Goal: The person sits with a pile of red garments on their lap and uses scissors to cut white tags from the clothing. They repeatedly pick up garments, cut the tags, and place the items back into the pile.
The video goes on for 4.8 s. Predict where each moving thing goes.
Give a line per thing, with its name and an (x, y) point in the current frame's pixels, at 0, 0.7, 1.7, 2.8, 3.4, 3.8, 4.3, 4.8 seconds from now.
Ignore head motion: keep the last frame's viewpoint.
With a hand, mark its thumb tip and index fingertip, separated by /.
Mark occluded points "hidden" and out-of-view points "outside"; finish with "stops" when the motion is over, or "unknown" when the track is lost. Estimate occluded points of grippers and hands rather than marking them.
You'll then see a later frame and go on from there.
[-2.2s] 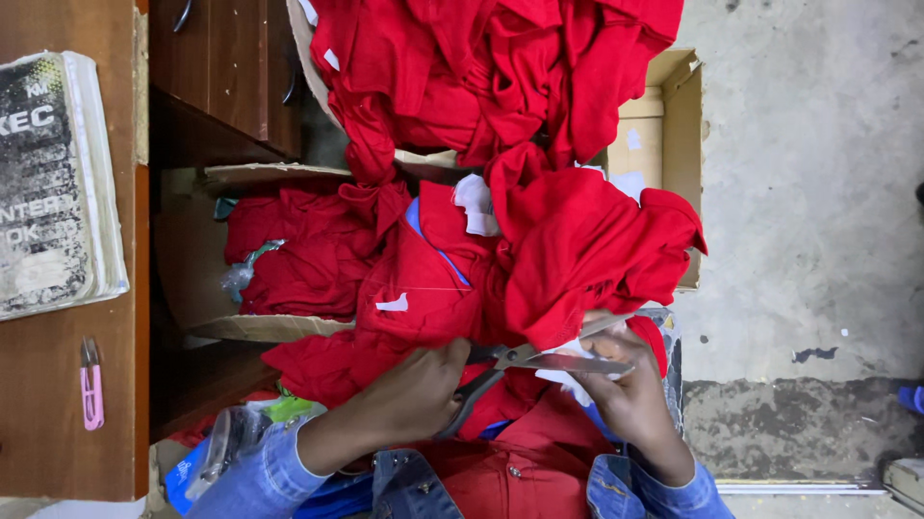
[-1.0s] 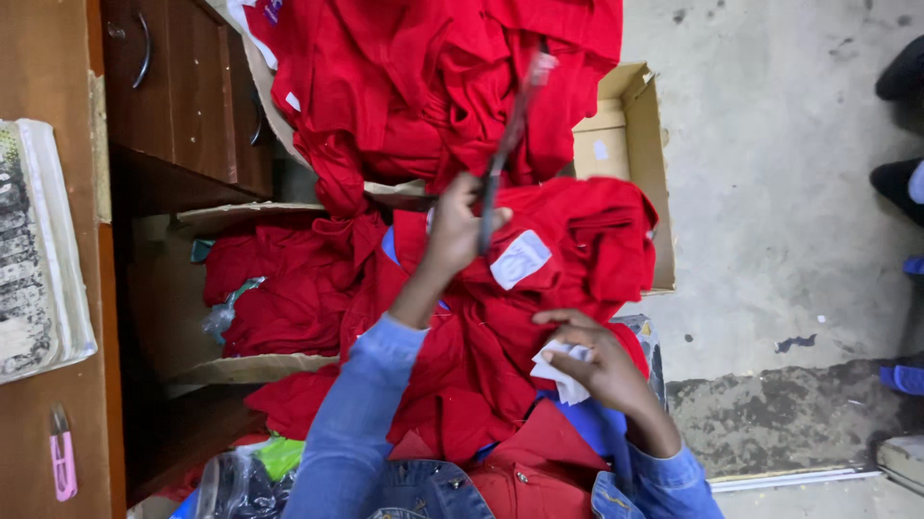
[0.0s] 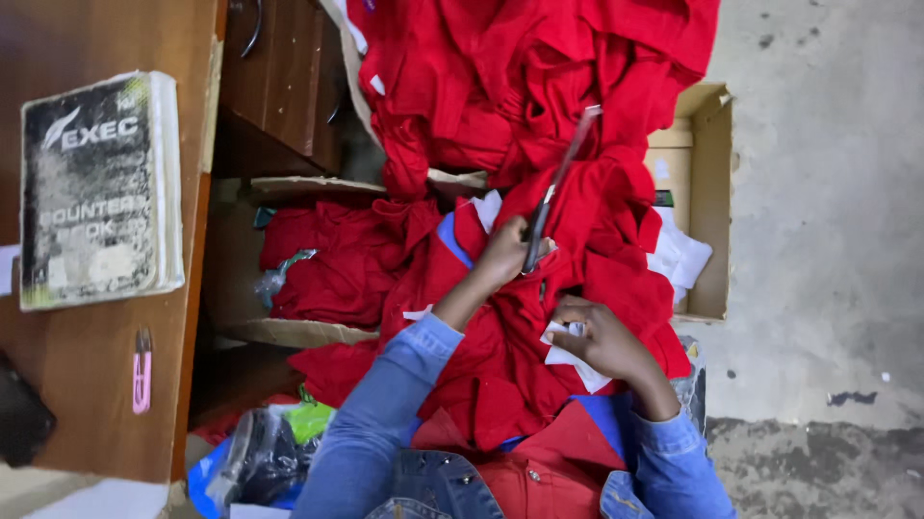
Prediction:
large black-handled scissors: (549, 198) (268, 143) (587, 174) (339, 86) (12, 210) (156, 286) (418, 213) (379, 217)
red polo shirt: (577, 238) (475, 218) (569, 275) (482, 226) (305, 199) (308, 278) (333, 268) (333, 268)
red polo shirt: hidden hidden hidden (558, 335) (571, 266) (546, 260) (547, 276) (561, 264)
white backing scrap: (575, 355) (589, 345) (587, 396) (543, 380) (615, 373) (623, 355) (635, 338) (693, 267)
white backing scrap: (487, 209) (487, 209) (487, 209) (487, 209) (487, 209) (487, 209) (459, 216) (505, 183)
left hand: (549, 243)/(534, 238) (355, 228)/(354, 216) (576, 223)/(556, 190) (375, 233)/(352, 215) (177, 234)/(135, 222) (193, 298)/(157, 295) (439, 228)/(426, 232) (430, 268)/(410, 238)
right hand: (547, 338)/(554, 340) (570, 297)/(563, 299) (546, 369)/(574, 373) (530, 326)/(534, 335) (593, 314)/(592, 308) (597, 299)/(589, 285) (618, 297)/(618, 296) (733, 260)/(708, 260)

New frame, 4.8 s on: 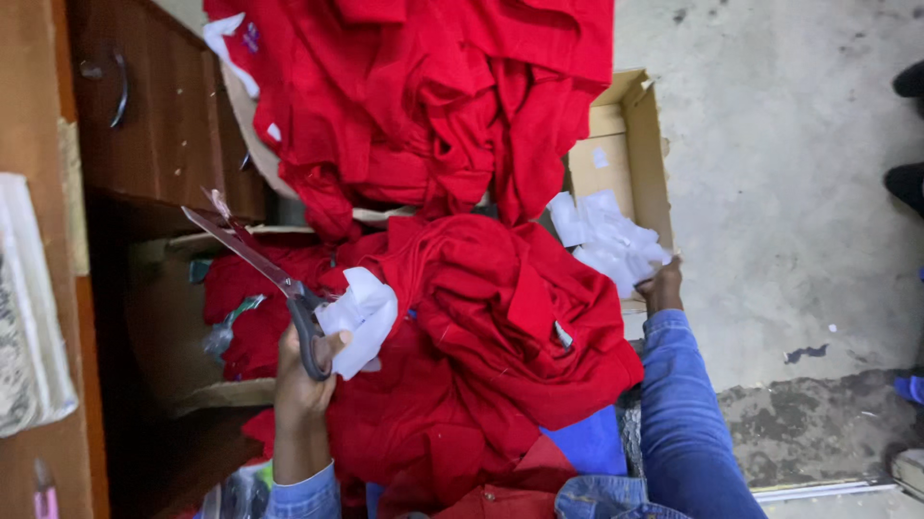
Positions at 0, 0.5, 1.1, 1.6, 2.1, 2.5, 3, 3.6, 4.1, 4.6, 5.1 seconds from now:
large black-handled scissors: (292, 288) (365, 338) (347, 374) (364, 354) (412, 341) (412, 329) (457, 477) (466, 432) (477, 417) stops
red polo shirt: (498, 303) (492, 320) (492, 330) (502, 347) (500, 331) (499, 326) (467, 318) (477, 319) (476, 321) (471, 317) (480, 312)
white backing scrap: (358, 317) (440, 369) (443, 400) (432, 373) (489, 373) (484, 373) (533, 333) (520, 357) (522, 368) (513, 378) (513, 380)
left hand: (358, 333)/(333, 302) (417, 394)/(400, 361) (398, 423)/(378, 391) (419, 407)/(396, 385) (448, 395)/(427, 384) (444, 366)/(424, 358) outside (461, 501)/(453, 480) (455, 476)/(448, 460) (457, 459)/(443, 447) (467, 483)/(453, 467)
right hand: (678, 249)/(656, 251) (569, 330)/(531, 345) (489, 335)/(494, 347) (422, 471)/(428, 393) (494, 379)/(507, 413) (473, 394)/(480, 405) (523, 362)/(542, 317) (502, 387)/(501, 376) (505, 400)/(517, 425) (501, 411)/(504, 420) (498, 412)/(509, 430)

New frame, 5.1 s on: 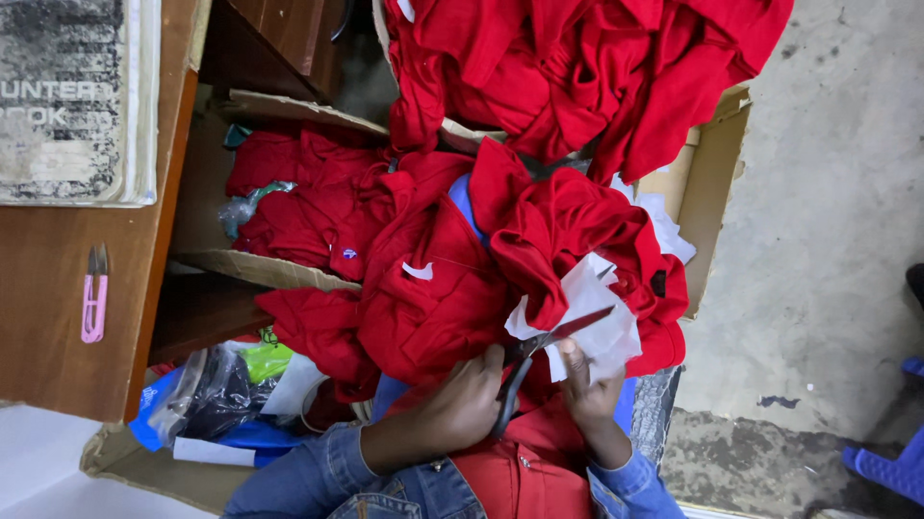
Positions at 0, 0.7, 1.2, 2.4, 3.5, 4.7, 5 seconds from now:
large black-handled scissors: (534, 343) (515, 341) (493, 360) (526, 362) (502, 361) (547, 360) (545, 362)
white backing scrap: (589, 317) (592, 321) (610, 322) (591, 339) (599, 356) (624, 363) (623, 364)
left hand: (512, 397)/(501, 380) (461, 379)/(463, 352) (473, 380)/(449, 352) (495, 405)/(494, 385) (440, 369)/(445, 358) (496, 400)/(497, 376) (493, 395)/(490, 376)
right hand: (567, 341)/(569, 362) (592, 346)/(587, 348) (606, 338)/(602, 329) (583, 361)/(575, 367) (590, 346)/(582, 343) (618, 371)/(599, 372) (616, 376)/(603, 379)

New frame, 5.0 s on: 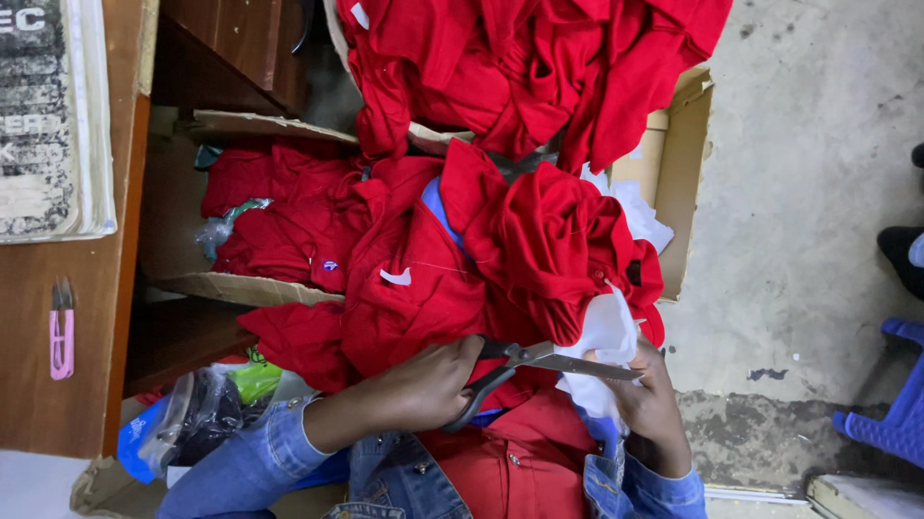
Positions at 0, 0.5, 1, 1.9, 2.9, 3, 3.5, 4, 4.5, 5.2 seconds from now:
large black-handled scissors: (524, 355) (520, 353) (517, 354) (492, 358) (517, 322) (533, 287) (456, 126) (106, 204) (405, 175) (277, 220)
red polo shirt: (560, 245) (560, 244) (561, 246) (572, 247) (570, 245) (568, 245) (552, 256) (354, 175) (397, 195) (300, 218)
white backing scrap: (599, 350) (595, 353) (596, 353) (631, 366) (579, 378) (602, 368) (648, 359) (573, 340) (574, 330) (664, 255)
left hand: (475, 392)/(471, 374) (470, 389)/(470, 371) (462, 380)/(461, 366) (453, 388)/(441, 374) (484, 367)/(490, 336) (513, 340)/(506, 295) (475, 178)/(474, 163) (154, 178)/(61, 168) (419, 206)/(401, 199) (304, 244)/(288, 251)
right hand: (593, 362)/(582, 367) (588, 364)/(577, 363) (597, 358)/(581, 344) (616, 338)/(618, 339) (557, 358)/(556, 355) (579, 342)/(577, 347) (616, 329)/(619, 339) (554, 315)/(560, 317) (560, 310)/(566, 318) (681, 258)/(675, 250)

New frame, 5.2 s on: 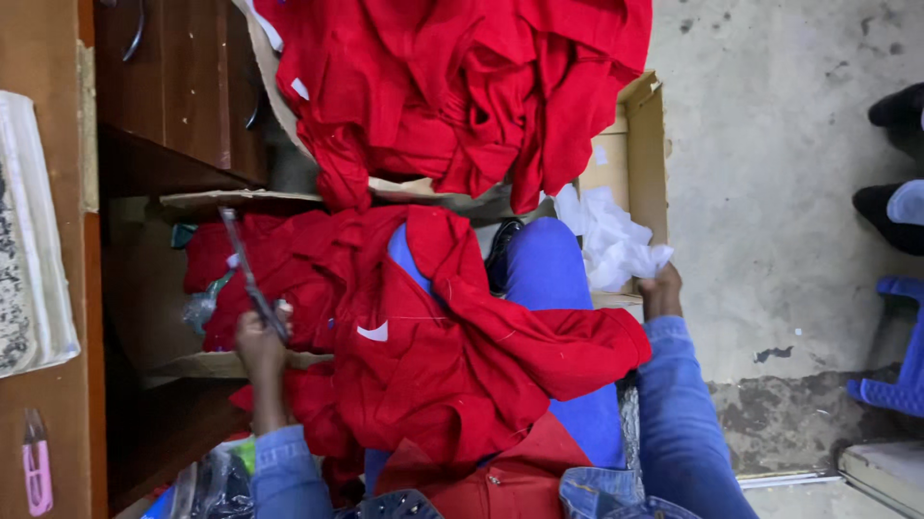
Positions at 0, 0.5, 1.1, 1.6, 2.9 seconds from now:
large black-handled scissors: (253, 288) (353, 322) (395, 291) (315, 303) (426, 308)
red polo shirt: (455, 346) (446, 356) (433, 361) (471, 333) (519, 341)
white backing scrap: (642, 259) (618, 193) stops
left hand: (284, 307)/(268, 317) (363, 361)/(351, 365) (445, 340)/(429, 328) (352, 319)/(337, 321) (481, 366)/(437, 325)
right hand: (662, 258)/(655, 250) (654, 247)/(653, 239) (442, 410)/(456, 335) (577, 307)/(574, 293) (466, 366)/(473, 362)

